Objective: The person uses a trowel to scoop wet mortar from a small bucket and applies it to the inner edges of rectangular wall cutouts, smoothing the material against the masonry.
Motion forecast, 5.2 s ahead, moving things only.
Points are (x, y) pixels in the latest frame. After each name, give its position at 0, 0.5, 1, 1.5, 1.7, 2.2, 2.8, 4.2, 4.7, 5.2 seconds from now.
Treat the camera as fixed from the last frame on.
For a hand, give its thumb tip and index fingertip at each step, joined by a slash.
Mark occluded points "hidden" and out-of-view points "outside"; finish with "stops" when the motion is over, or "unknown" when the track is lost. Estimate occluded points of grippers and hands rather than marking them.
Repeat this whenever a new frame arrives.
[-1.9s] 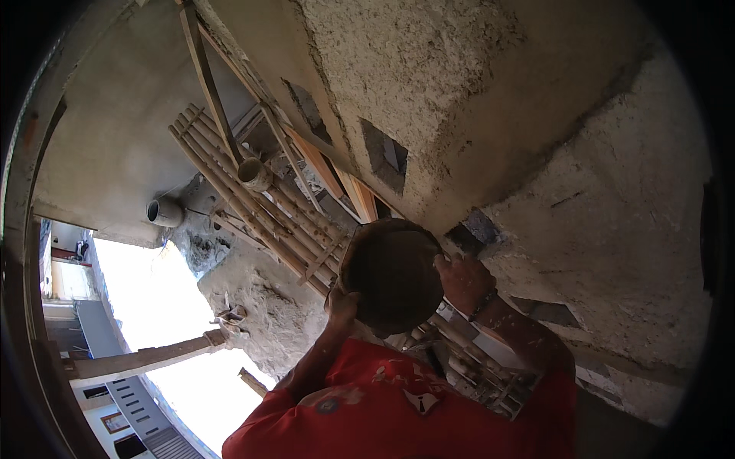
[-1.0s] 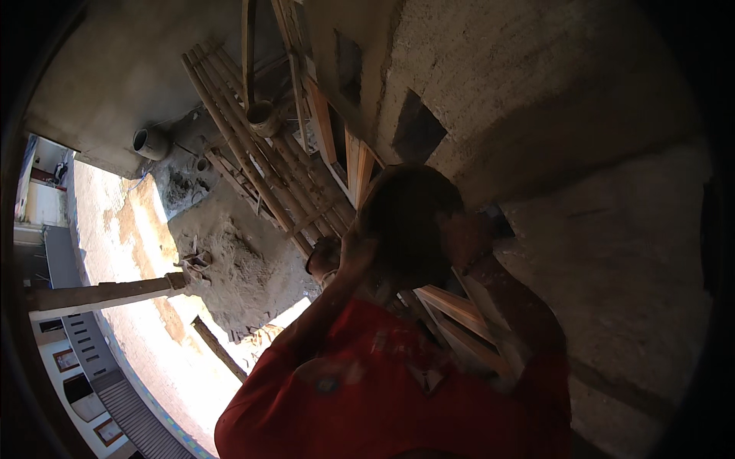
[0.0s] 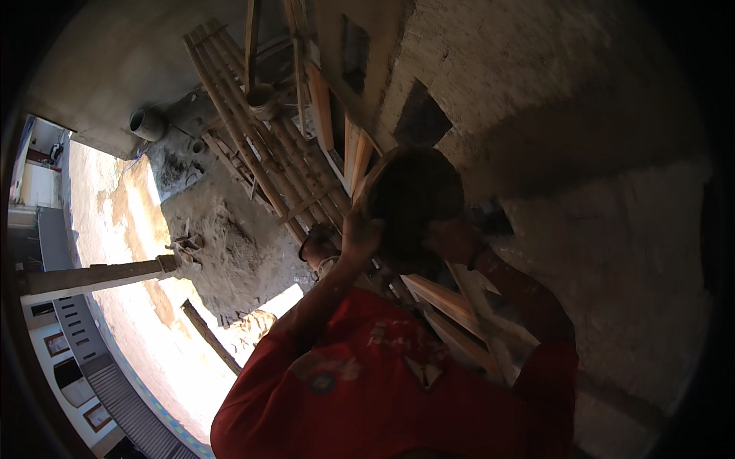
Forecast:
small mortar bucket: (410, 209) (379, 173) (305, 163) (298, 177) (327, 169) (359, 160) (311, 160) (356, 152) (343, 154) (373, 162)
trowel with wooden handle: hidden (404, 186) (336, 147) (427, 59) (383, 149) (378, 182) (367, 87) (378, 163) (420, 113) (411, 156)
left hand: (376, 222)/(373, 193) (342, 197)/(340, 172) (278, 196)/(274, 175) (275, 206)/(267, 179) (300, 194)/(294, 164) (324, 182)/(322, 154) (282, 189)/(276, 161) (327, 171)/(324, 147) (313, 177)/(310, 155) (343, 176)/(342, 153)
right hand: (430, 241)/(428, 236) (431, 209)/(437, 193) (394, 151)/(391, 133) (462, 85)/(467, 79) (426, 162)/(422, 147) (399, 202)/(395, 191) (434, 98)/(428, 85) (414, 182)/(412, 164) (460, 116)/(467, 112) (447, 182)/(442, 161)

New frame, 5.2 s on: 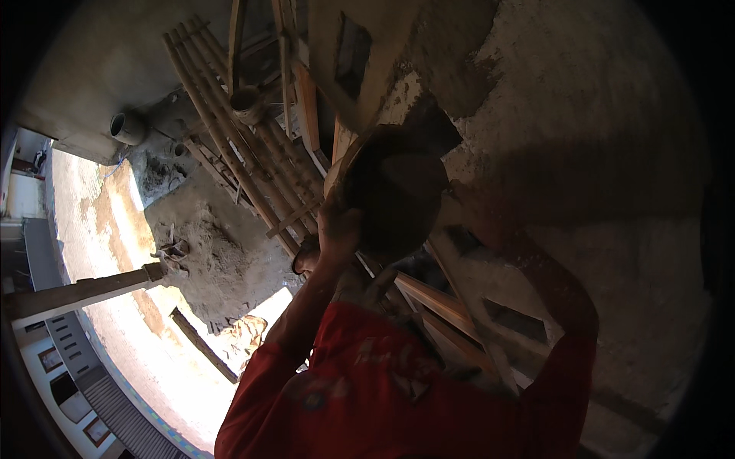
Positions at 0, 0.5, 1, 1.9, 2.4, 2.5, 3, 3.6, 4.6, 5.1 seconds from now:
small mortar bucket: (387, 192) (402, 191) (368, 187) (439, 228) (396, 209) (378, 210) (372, 220) (446, 229) (393, 225) (457, 235)
trowel with wooden handle: (427, 184) (416, 215) (460, 129) (452, 239) (440, 233) (434, 235) (550, 147) (460, 237) (585, 161) (471, 226)
left hand: (353, 209)/(350, 181) (360, 213)/(360, 183) (329, 212)/(325, 182) (418, 239)/(411, 211) (366, 233)/(358, 205) (343, 237)/(335, 212) (335, 243)/(327, 219) (413, 248)/(413, 212) (355, 248)/(351, 221) (422, 252)/(425, 212)
right hand: (467, 213)/(462, 190) (437, 237)/(433, 221) (523, 153)/(519, 135) (463, 261)/(458, 253) (490, 263)/(494, 230) (495, 263)/(495, 231) (559, 185)/(560, 167) (464, 258)/(456, 249) (599, 198)/(611, 173) (491, 253)/(486, 234)

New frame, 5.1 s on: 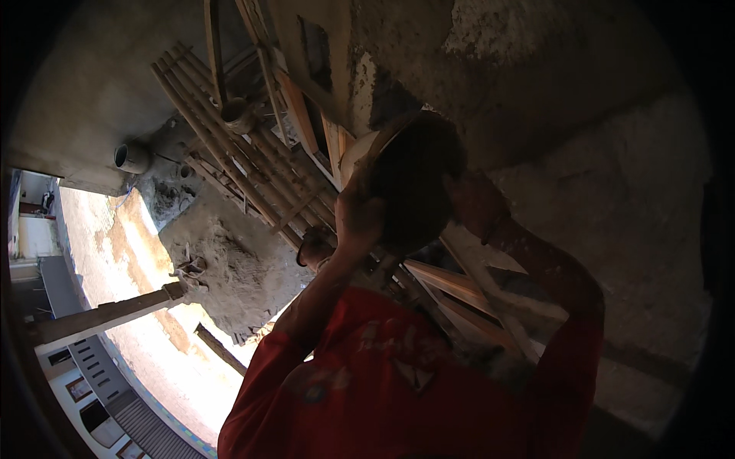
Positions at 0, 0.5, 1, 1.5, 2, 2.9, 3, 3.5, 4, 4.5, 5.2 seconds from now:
small mortar bucket: (408, 180) (399, 171) (364, 177) (402, 179) (408, 165) (354, 163) (362, 162) (376, 148) (393, 144) (350, 122) (294, 128)
trowel with wooden handle: (434, 178) (416, 179) (531, 68) (443, 171) (415, 187) (542, 0) (485, 60) (436, 156) (421, 159) (391, 132) outside
left hand: (375, 201)/(372, 163) (361, 194)/(358, 164) (327, 205)/(321, 175) (367, 194)/(363, 151) (365, 187)/(362, 151) (313, 193)/(302, 159) (325, 189)/(314, 153) (329, 170)/(322, 138) (352, 168)/(352, 126) (307, 153)/(296, 122) (260, 163)/(247, 134)
right hand: (459, 201)/(452, 183) (455, 210)/(451, 181) (559, 100)/(566, 81) (470, 188)/(464, 174) (431, 209)/(428, 195) (565, 34)/(567, 22) (537, 97)/(529, 70) (486, 170)/(475, 148) (436, 176)/(430, 165) (436, 157)/(437, 126) outside

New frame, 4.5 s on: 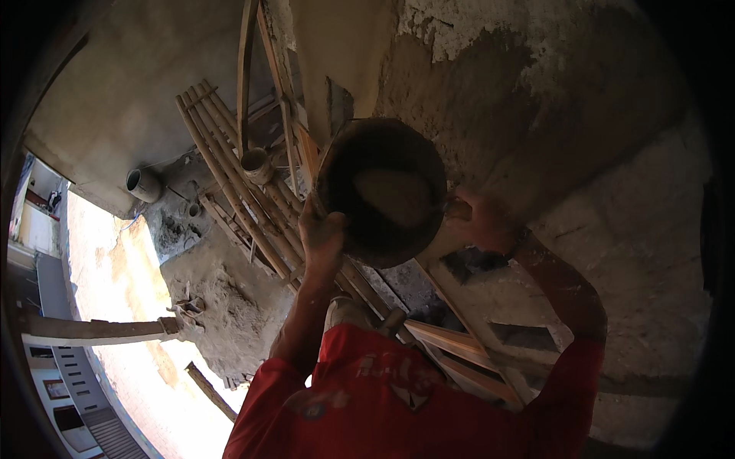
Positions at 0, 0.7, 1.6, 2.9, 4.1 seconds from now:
small mortar bucket: (380, 192) (328, 191) (377, 186) (307, 176) (411, 185)
trowel with wooden handle: (413, 202) (503, 13) (405, 180) (354, 118) (437, 189)
left hand: (341, 215)/(333, 187) (296, 220)/(285, 191) (342, 212)/(335, 179) (275, 211)/(263, 189) (379, 214)/(376, 176)
right hand: (451, 224)/(451, 197) (532, 33)/(536, 33) (426, 188)/(419, 169) (426, 121)/(421, 99) (460, 206)/(459, 198)

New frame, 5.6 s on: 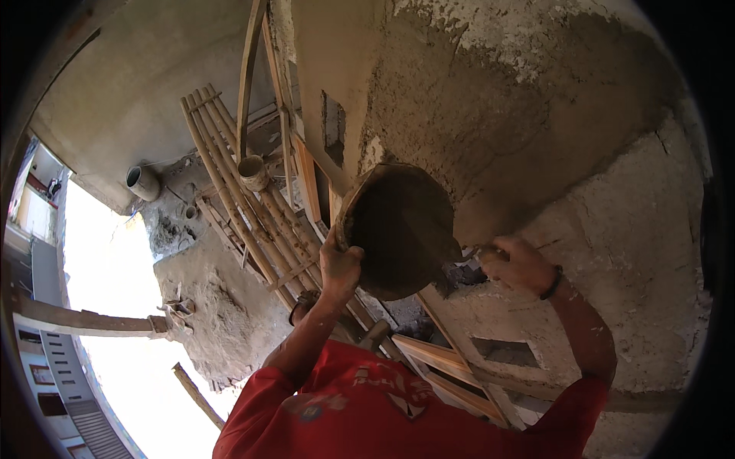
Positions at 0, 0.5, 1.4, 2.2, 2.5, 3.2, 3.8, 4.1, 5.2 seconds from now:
small mortar bucket: (395, 231) (407, 231) (416, 241) (407, 225) (400, 216) (321, 188) (356, 215) (371, 209) (393, 205)
trowel with wooden handle: (446, 247) (417, 244) (429, 254) (427, 237) (405, 243) (382, 144) (438, 185) (399, 241) (408, 223)
left hand: (356, 251)/(351, 222) (387, 257)/(372, 233) (395, 257)/(387, 229) (378, 248)/(375, 215) (363, 239)/(356, 208) (285, 223)/(273, 195) (328, 242)/(315, 214) (348, 246)/(333, 220) (349, 225)/(347, 195)
right hand: (490, 264)/(491, 258) (421, 275)/(422, 250) (440, 279)/(430, 263) (439, 252)/(435, 243) (413, 261)/(414, 245) (478, 169)/(463, 127) (483, 212)/(481, 200) (409, 256)/(402, 257) (430, 239)/(418, 224)

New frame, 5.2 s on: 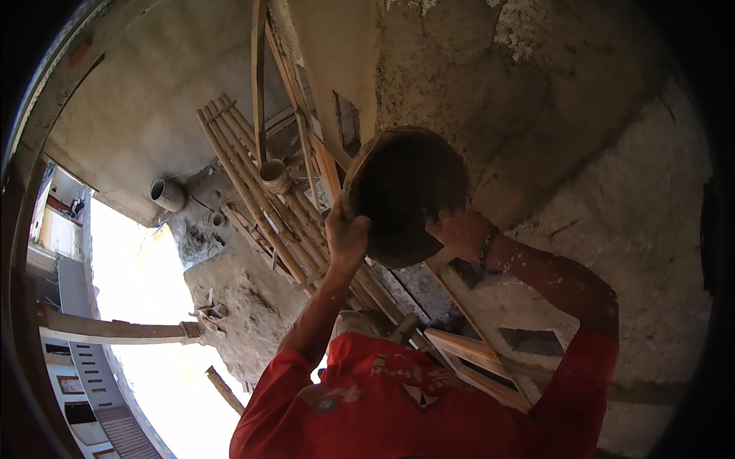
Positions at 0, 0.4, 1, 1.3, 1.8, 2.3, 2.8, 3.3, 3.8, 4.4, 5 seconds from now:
small mortar bucket: (405, 196) (404, 211) (408, 218) (417, 219) (421, 210) (421, 209) (408, 197) (328, 183) (335, 192) (364, 184) (361, 158)
trowel with wooden handle: (423, 213) (424, 236) (468, 221) (435, 248) (440, 237) (454, 210) (408, 219) (356, 135) outside (381, 212) (366, 180)
left hand: (363, 219)/(359, 189) (373, 232)/(367, 205) (380, 246)/(372, 222) (393, 248)/(384, 223) (391, 243)/(381, 216) (394, 245)/(389, 206) (370, 233)/(358, 206) (302, 218)/(283, 197) (311, 230)/(293, 207) (339, 227)/(325, 207) (320, 199)/(313, 174)
right hand: (445, 228)/(433, 213) (450, 248)/(434, 230) (482, 250)/(478, 229) (452, 269)/(449, 257) (459, 259)/(453, 242) (471, 227)/(467, 217) (432, 243)/(433, 224) (457, 170)/(444, 106) outside (387, 223)/(384, 221) (398, 205)/(385, 189)

